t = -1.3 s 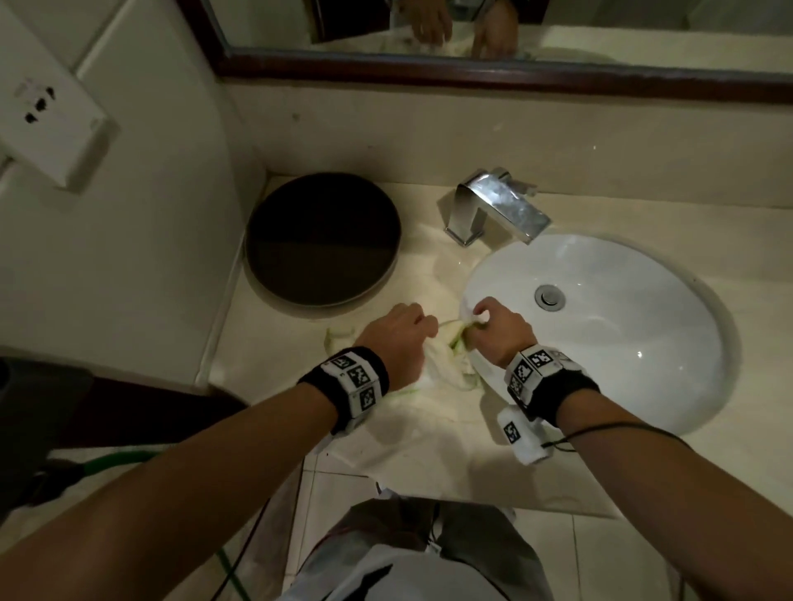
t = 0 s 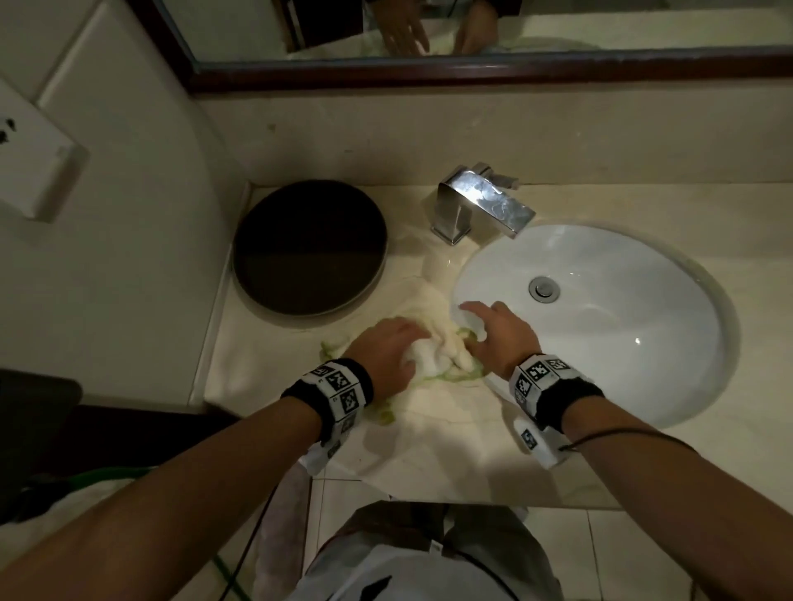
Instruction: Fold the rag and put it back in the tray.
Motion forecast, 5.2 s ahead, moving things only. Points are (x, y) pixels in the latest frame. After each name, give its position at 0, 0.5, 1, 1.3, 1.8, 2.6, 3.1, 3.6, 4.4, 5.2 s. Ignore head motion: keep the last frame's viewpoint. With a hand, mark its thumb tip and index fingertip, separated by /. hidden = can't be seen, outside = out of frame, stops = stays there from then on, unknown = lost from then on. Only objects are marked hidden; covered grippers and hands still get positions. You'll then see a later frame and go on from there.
pale yellow rag with green trim: (430, 357) (407, 354) (404, 355) (405, 350) (405, 340) (400, 346) (407, 348) (404, 347) (349, 347) (362, 352)
left hand: (413, 362)/(428, 336) (344, 356)/(320, 329) (341, 354)/(326, 354) (330, 329)/(325, 331) (330, 331)/(327, 309) (326, 346)/(335, 332) (333, 335)/(330, 315) (336, 359)/(352, 335) (332, 354)/(325, 339) (348, 367)/(345, 327)
right hand: (465, 338)/(464, 309) (474, 313)/(471, 317) (456, 325)/(462, 313) (468, 333)/(462, 304) (484, 333)/(477, 293) (474, 341)/(463, 323) (475, 339)/(466, 321) (457, 325)/(449, 291) (363, 305)/(353, 293) (387, 366)/(373, 339)

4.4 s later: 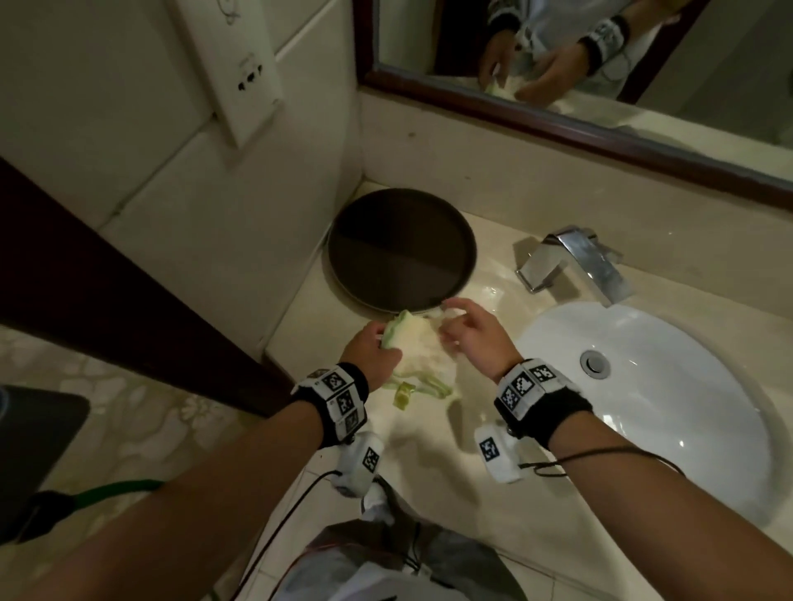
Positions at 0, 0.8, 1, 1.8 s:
left hand: (400, 353)/(395, 337) (407, 371)/(413, 333) (404, 356)/(410, 326) (407, 352)/(395, 332)
right hand: (447, 319)/(440, 305) (444, 383)/(437, 353) (443, 369)/(439, 340) (442, 355)/(444, 330)

